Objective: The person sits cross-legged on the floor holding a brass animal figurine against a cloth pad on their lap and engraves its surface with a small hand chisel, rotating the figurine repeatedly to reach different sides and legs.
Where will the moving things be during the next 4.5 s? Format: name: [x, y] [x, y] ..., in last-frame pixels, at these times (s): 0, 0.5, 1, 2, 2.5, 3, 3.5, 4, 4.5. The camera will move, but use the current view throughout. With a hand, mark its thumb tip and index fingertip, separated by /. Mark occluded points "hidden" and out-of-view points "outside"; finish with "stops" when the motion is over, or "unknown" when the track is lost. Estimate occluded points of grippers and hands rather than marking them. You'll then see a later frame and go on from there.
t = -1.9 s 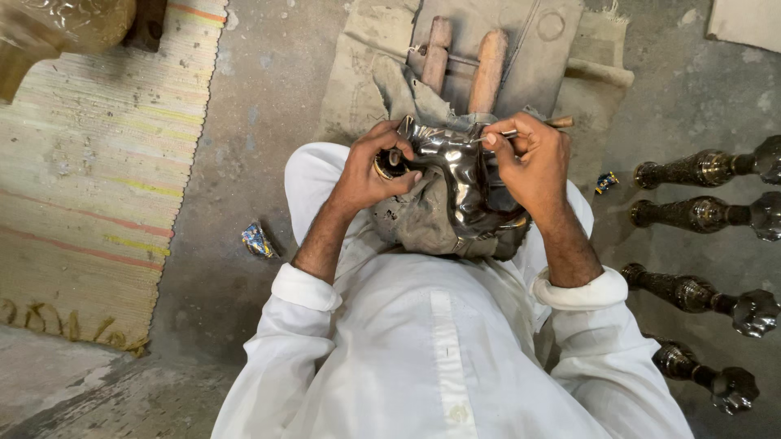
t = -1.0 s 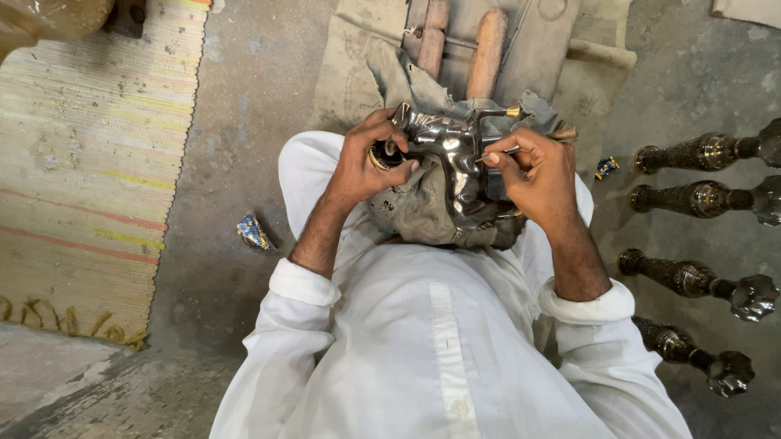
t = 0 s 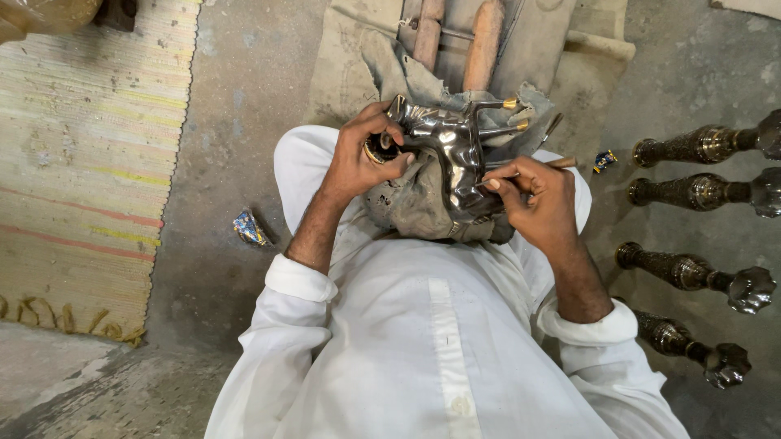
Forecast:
dark brass horned animal figurine: [459, 150] [461, 150] [462, 151] [438, 148] [428, 134] stops
small wooden-handled chisel: [527, 173] [523, 165] [525, 168] [535, 147] [536, 75] [530, 109] [530, 102] [529, 114] [527, 131]
left hand: [407, 162]/[397, 142] [410, 160]/[399, 140] [411, 161]/[400, 141] [403, 195]/[383, 166] [408, 210]/[379, 162] [411, 204]/[396, 184] [415, 206]/[405, 187] stops
right hand: [496, 181]/[492, 176] [499, 187]/[493, 183] [504, 191]/[494, 185] [509, 145]/[508, 152] [504, 75]/[505, 69] [495, 109]/[498, 106] [496, 102]/[497, 101] [494, 116]/[498, 116] [497, 130]/[507, 116]

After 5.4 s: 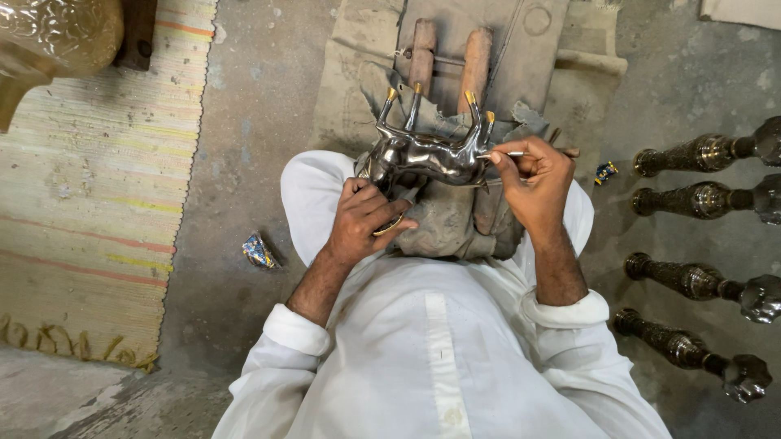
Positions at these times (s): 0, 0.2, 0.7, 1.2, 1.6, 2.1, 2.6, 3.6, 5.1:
small wooden-handled chisel: [526, 154] [526, 159] [525, 173] [521, 188] [517, 195] [522, 142] [519, 136] [518, 153] [515, 180]
right hand: [495, 153]/[497, 152] [495, 159]/[497, 155] [494, 169]/[497, 168] [490, 182]/[494, 178] [483, 188]/[487, 187] [491, 139]/[493, 135] [488, 139]/[490, 136] [488, 157]/[489, 153] [484, 175]/[489, 170]

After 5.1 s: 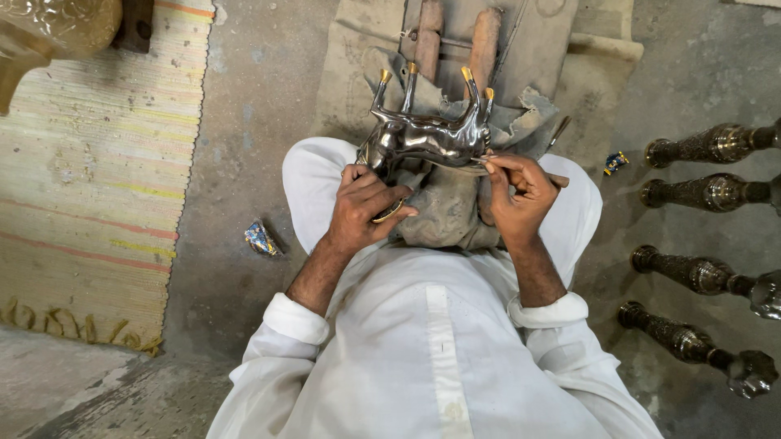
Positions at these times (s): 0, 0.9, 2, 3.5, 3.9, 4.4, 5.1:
dark brass horned animal figurine: [421, 137] [422, 135] [433, 128] [431, 121] [433, 120] [436, 119] [438, 115]
small wooden-handled chisel: [521, 169] [523, 171] [544, 143] [546, 135] [547, 140] [566, 126] [540, 112]
left hand: [418, 213]/[407, 193] [421, 212]/[411, 189] [420, 104]/[419, 97] [422, 86]/[417, 84] [427, 80]/[421, 80] [430, 75]/[423, 72] [423, 51]/outside
right hand: [490, 164]/[495, 159] [493, 163]/[497, 157] [506, 132]/[515, 124] [503, 127]/[509, 118] [506, 137]/[506, 128] [533, 116]/[546, 103] [472, 141]/[502, 85]

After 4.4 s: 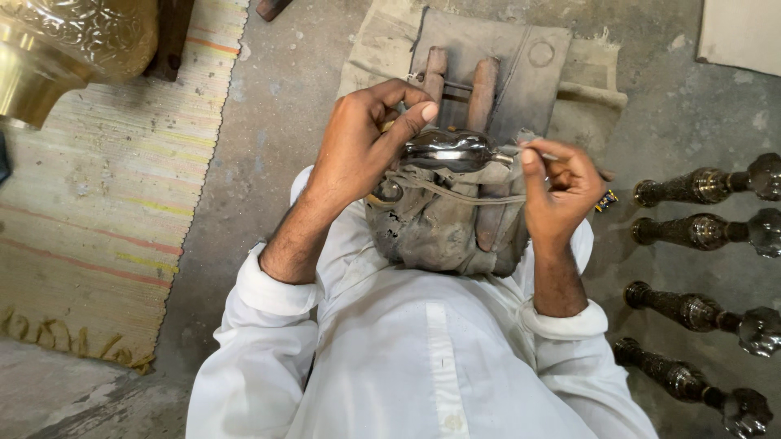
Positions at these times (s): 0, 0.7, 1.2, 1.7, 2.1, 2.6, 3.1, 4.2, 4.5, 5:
dark brass horned animal figurine: [437, 149] [438, 146] [429, 174] [425, 167] [425, 166] [424, 162] [423, 160] [421, 159] [420, 159] [424, 165]
small wooden-handled chisel: [556, 162] [532, 148] [515, 174] [519, 185] [517, 174] [517, 177] [515, 179] [520, 172] [519, 167] [516, 177]
left hand: [432, 110]/[426, 108] [426, 89]/[429, 36] [420, 90]/[423, 90] [407, 71]/[411, 77] [407, 66]/[407, 74] [405, 60]/[411, 60] [411, 52]/[412, 56] [402, 52]/[405, 47] [402, 53]/[403, 50] [413, 52]/[413, 61]
right hand: [526, 152]/[538, 140] [469, 171]/[498, 123] [462, 205]/[487, 159] [494, 174]/[501, 169] [497, 165]/[500, 162] [490, 169]/[495, 168] [487, 172]/[493, 169] [485, 176]/[481, 170] [487, 176]/[484, 173] [494, 168]/[499, 166]

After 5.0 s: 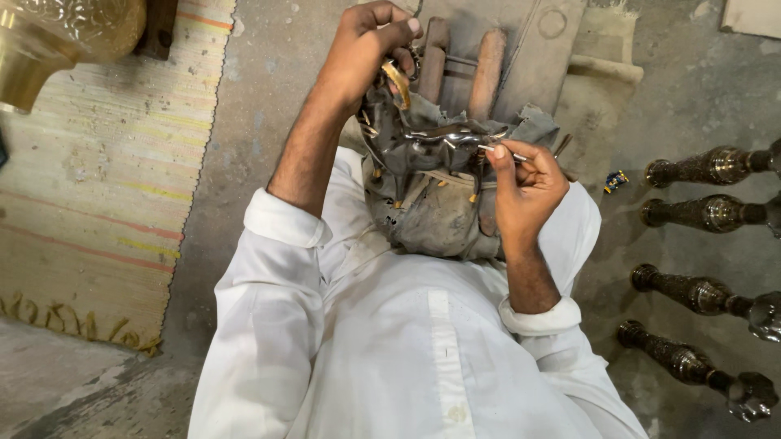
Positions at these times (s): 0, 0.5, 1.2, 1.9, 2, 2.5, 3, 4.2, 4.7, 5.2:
dark brass horned animal figurine: [426, 146] [426, 150] [426, 147] [427, 144] [426, 144] [428, 144] [427, 145] [453, 160] [450, 169] [451, 167]
small wooden-handled chisel: [522, 159] [529, 154] [523, 163] [526, 166] [526, 167] [527, 166] [523, 156] [536, 74] [518, 118] [516, 105]
left hand: [415, 25]/[414, 34] [416, 35]/[416, 41] [417, 27]/[416, 36] [416, 24]/[415, 33] [416, 24]/[416, 32] [417, 22]/[418, 33] [414, 23]/[416, 34] [393, 172]/[388, 180] [409, 195]/[390, 204] [412, 194]/[395, 204]
right hand: [499, 149]/[505, 147] [504, 139]/[507, 138] [492, 155]/[498, 149] [489, 161]/[492, 154] [490, 162]/[492, 157] [488, 162]/[489, 161] [494, 165]/[515, 143] [496, 113]/[506, 64] [487, 117]/[493, 112] [484, 107]/[489, 108]

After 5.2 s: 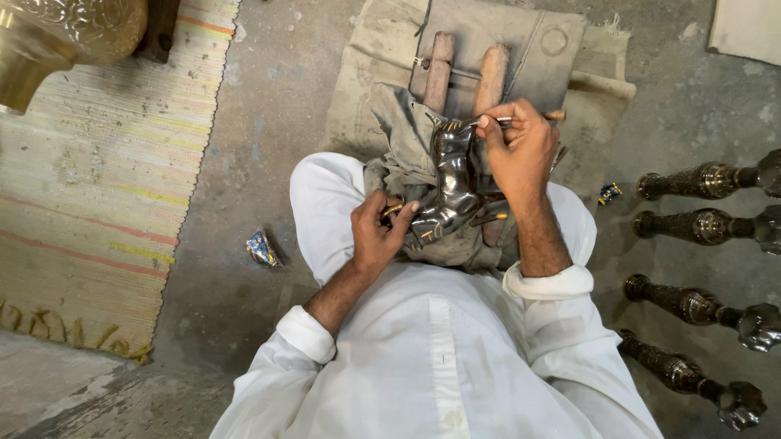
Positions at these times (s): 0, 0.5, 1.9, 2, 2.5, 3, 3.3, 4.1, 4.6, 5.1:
small wooden-handled chisel: [517, 118] [516, 125] [516, 140] [516, 144] [519, 161] [518, 165] [514, 157] [538, 148] [523, 126] [520, 139]
right hand: [486, 119]/[491, 121] [485, 124]/[488, 123] [485, 149]/[489, 144] [486, 152]/[490, 148] [488, 168]/[492, 166] [487, 179]/[490, 176] [487, 183]/[489, 179] [499, 158]/[504, 152] [493, 121]/[497, 121] [487, 141]/[492, 138]

